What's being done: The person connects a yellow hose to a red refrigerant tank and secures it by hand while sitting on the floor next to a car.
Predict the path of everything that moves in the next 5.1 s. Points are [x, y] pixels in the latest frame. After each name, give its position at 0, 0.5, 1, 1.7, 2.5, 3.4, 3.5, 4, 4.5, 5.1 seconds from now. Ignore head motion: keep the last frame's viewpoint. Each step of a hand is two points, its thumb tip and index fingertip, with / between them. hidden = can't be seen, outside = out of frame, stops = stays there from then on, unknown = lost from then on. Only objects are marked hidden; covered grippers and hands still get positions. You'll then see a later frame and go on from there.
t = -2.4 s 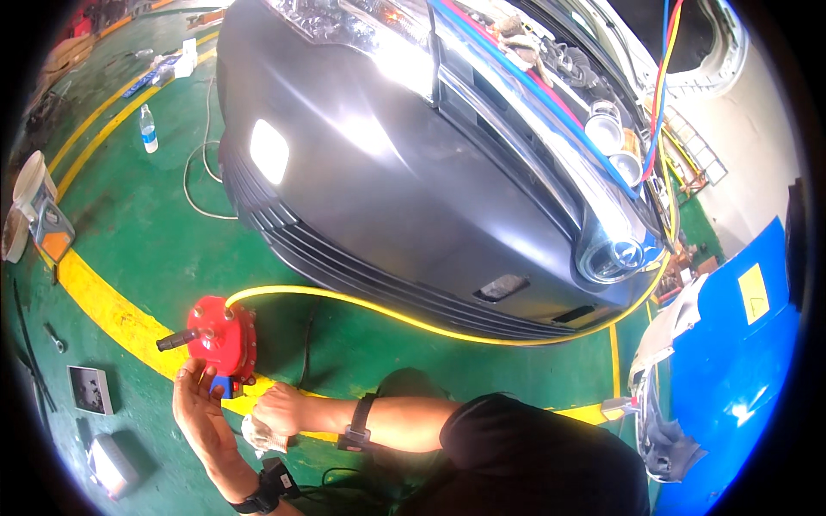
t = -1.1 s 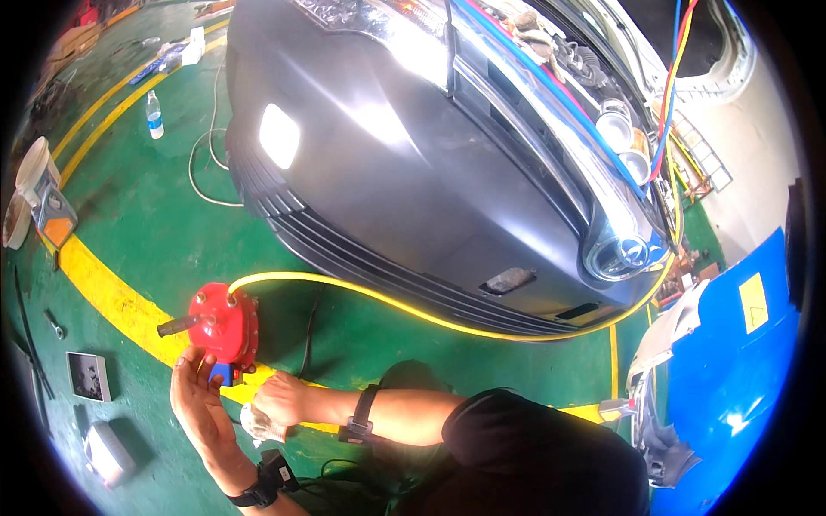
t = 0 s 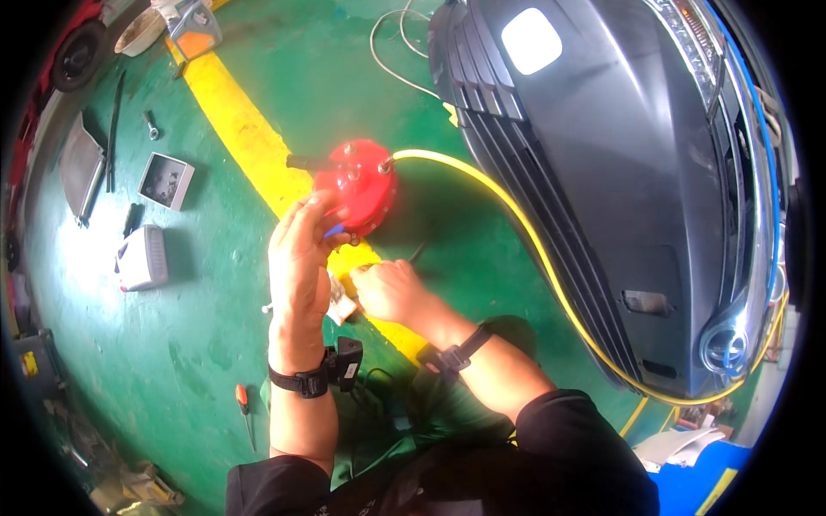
left hand: [310, 202]/[329, 197] [314, 199]/[332, 193] [312, 198]/[329, 192] [292, 198]/[312, 191] [296, 196]/[318, 190] [295, 197]/[315, 190] stops
right hand: [359, 288]/[367, 285] [362, 273]/[370, 271] [376, 216]/[383, 157] [343, 176]/[351, 140] [347, 174]/[350, 141] [345, 175]/[348, 141] [346, 176]/[349, 142] [341, 177]/[347, 144] stops

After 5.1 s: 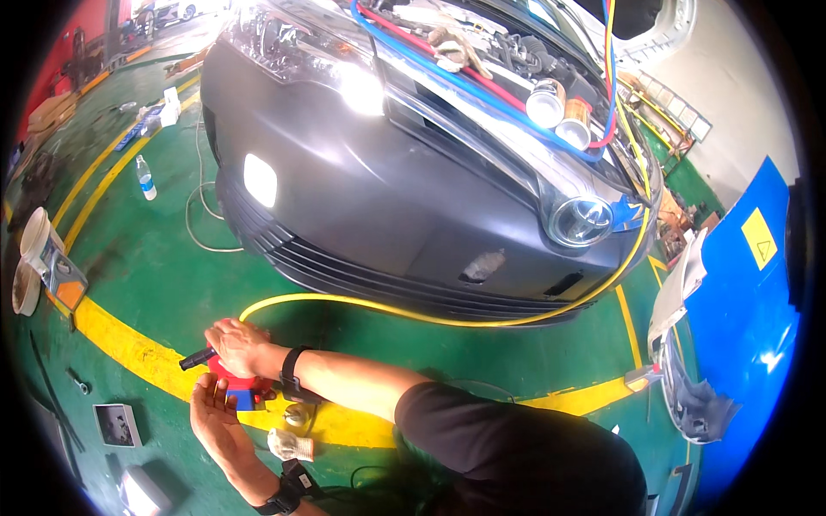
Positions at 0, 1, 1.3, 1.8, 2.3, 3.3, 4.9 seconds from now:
right hand: [223, 358]/[216, 334] [234, 324]/[222, 307] [247, 317]/[248, 309] [247, 313]/[252, 307] [247, 319]/[254, 313] stops

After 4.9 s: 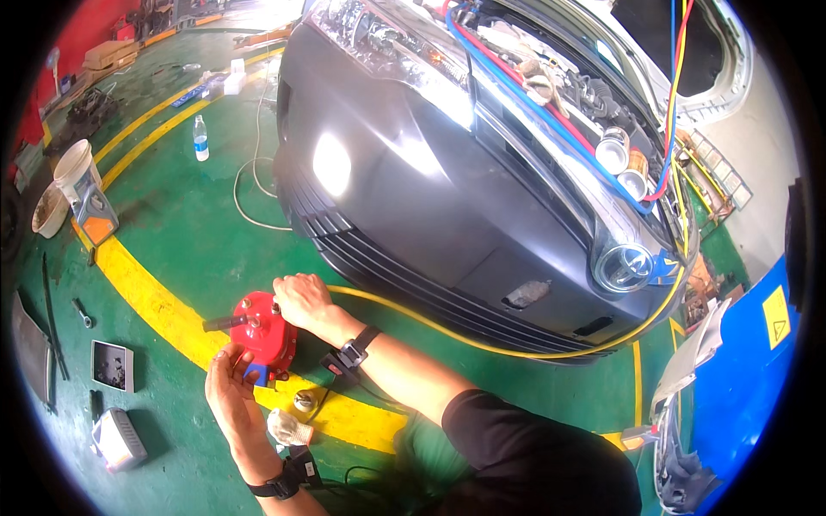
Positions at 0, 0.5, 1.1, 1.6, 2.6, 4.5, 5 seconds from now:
yellow hose: [480, 346] [481, 346] [480, 346] [481, 349] [427, 367] [414, 372] [410, 375]

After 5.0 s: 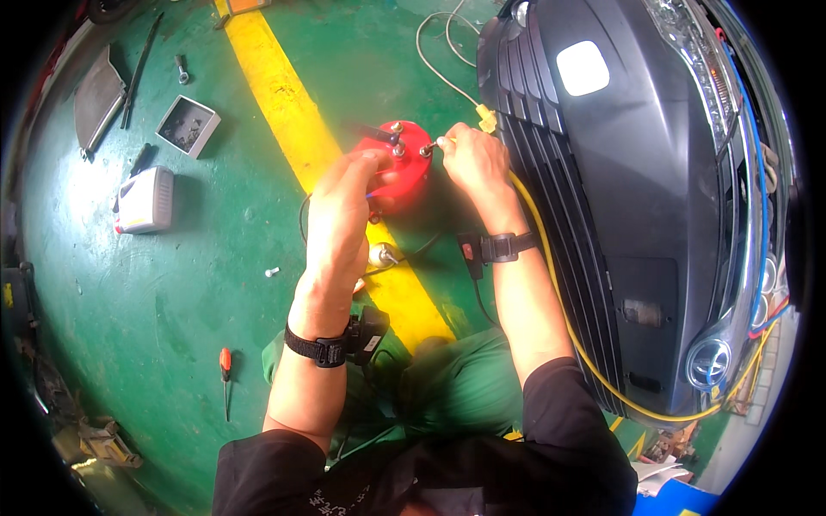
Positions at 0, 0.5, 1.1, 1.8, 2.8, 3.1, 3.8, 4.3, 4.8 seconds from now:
yellow hose: [564, 313] [563, 314] [565, 312] [537, 240] stops
right hand: [444, 140]/[454, 144] [443, 140]/[454, 144] [443, 144]/[448, 134] [393, 161]/[404, 116] [390, 153]/[402, 117] [392, 154]/[403, 116] [401, 158]/[405, 113] stops

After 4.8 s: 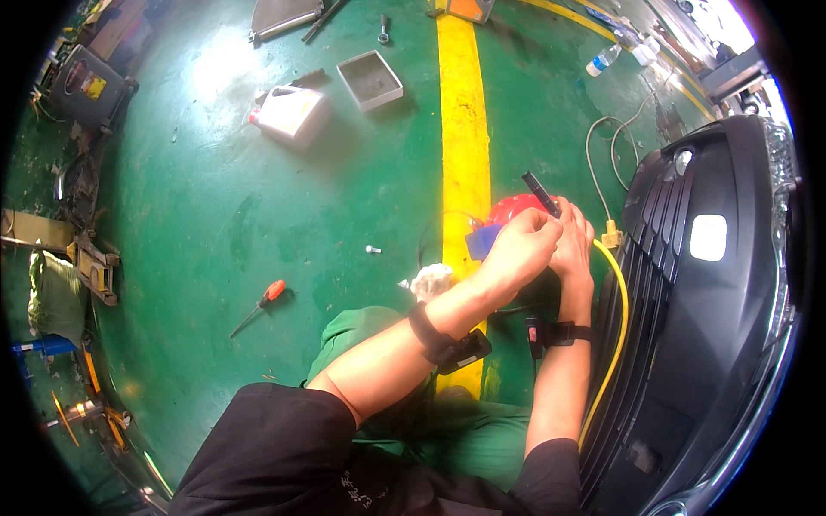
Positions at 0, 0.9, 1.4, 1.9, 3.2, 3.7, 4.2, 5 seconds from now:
left hand: [558, 220]/[556, 232] [558, 220]/[555, 230] [553, 222]/[551, 226] [548, 234]/[555, 243] [512, 243]/[523, 258] [506, 236]/[518, 251] [502, 236]/[517, 247] [522, 248]/[529, 262]
right hand: [543, 229]/[562, 197] [542, 228]/[562, 196] [547, 223]/[570, 193] [610, 239]/[594, 257] [515, 241]/[494, 246] [525, 250]/[503, 255] [521, 248]/[501, 254] [539, 251]/[520, 261]

